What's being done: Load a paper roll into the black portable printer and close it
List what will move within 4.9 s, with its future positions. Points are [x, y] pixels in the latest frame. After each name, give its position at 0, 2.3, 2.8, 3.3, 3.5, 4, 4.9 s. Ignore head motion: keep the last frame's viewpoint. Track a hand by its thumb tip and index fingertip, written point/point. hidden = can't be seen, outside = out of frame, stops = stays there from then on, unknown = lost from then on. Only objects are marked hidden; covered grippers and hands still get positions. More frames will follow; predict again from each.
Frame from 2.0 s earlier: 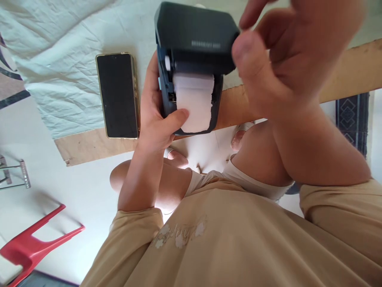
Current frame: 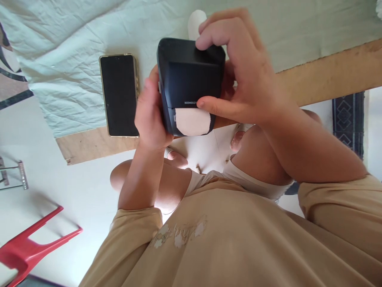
black portable printer: [190, 84] [185, 79] [182, 79] [182, 80] [178, 78] [174, 78] [168, 77]
white paper roll with narrow core: [192, 120] [290, 23] [264, 22] stops
thin white paper roll with wide core: [197, 24] hidden hidden hidden hidden hidden [205, 62]
left hand: [163, 69]/[184, 67] [120, 62]/[174, 70] [111, 72]/[171, 64] [109, 62]/[167, 70] [104, 60]/[167, 71] [98, 58]/[156, 82] [92, 74]/[160, 55]
right hand: [198, 98]/[190, 51] outside [263, 33]/outside unknown

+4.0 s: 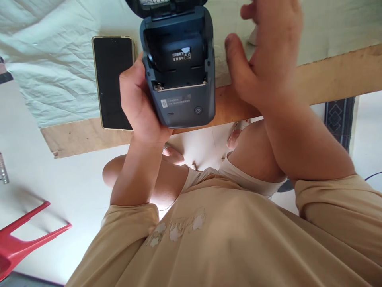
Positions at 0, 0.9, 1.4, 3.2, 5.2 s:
black portable printer: [178, 66] [171, 65] [173, 64] [181, 67] [188, 70]
thin white paper roll with wide core: hidden [210, 53] [222, 90] [247, 77] [203, 69]
left hand: [91, 35]/[159, 70] [83, 54]/[163, 39] [78, 47]/[164, 44] [89, 46]/[166, 54] [139, 31]/[187, 45]
right hand: [230, 47]/outside [210, 75]/[203, 63] [229, 99]/[214, 77] [218, 88]/[242, 74] [207, 60]/[186, 51]

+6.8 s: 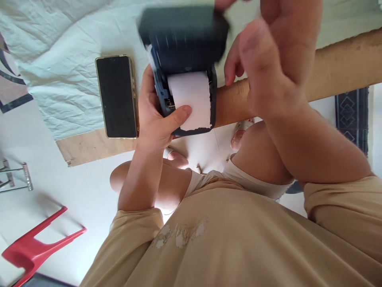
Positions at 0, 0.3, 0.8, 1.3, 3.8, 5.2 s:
black portable printer: [185, 73] [186, 85] [184, 87] [185, 87] [176, 78] [195, 82]
thin white paper roll with wide core: [190, 92] [197, 117] [195, 121] [194, 121] [188, 113] [199, 89]
left hand: [176, 106]/[162, 59] [170, 126]/[164, 60] [176, 98]/[172, 64] [165, 89]/[168, 52] [106, 56]/[175, 60] [158, 78]/[186, 79]
right hand: [247, 10]/[200, 10] [196, 84]/[187, 44] [190, 108]/[183, 47] [184, 103]/[186, 44] unknown

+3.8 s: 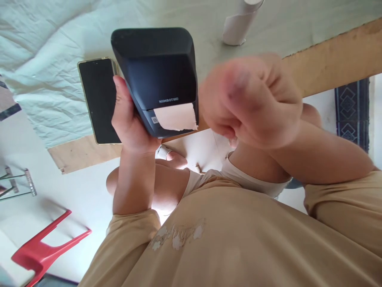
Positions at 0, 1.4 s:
black portable printer: [159, 81] [175, 86]
thin white paper roll with wide core: [175, 116] [180, 93]
left hand: [78, 63]/[155, 63] [131, 85]/[167, 82]

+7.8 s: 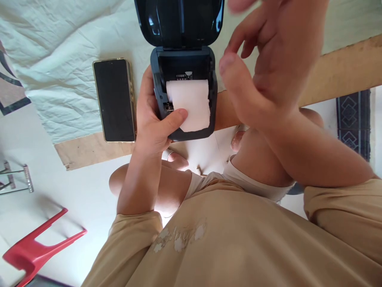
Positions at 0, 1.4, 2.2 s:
white paper roll with narrow core: [188, 96] [191, 124] [191, 124]
left hand: [175, 112]/[160, 65] [166, 106]/[165, 70] [169, 99]/[170, 66]
right hand: [226, 54]/[201, 26] [188, 111]/[181, 47] [193, 118]/[181, 47]

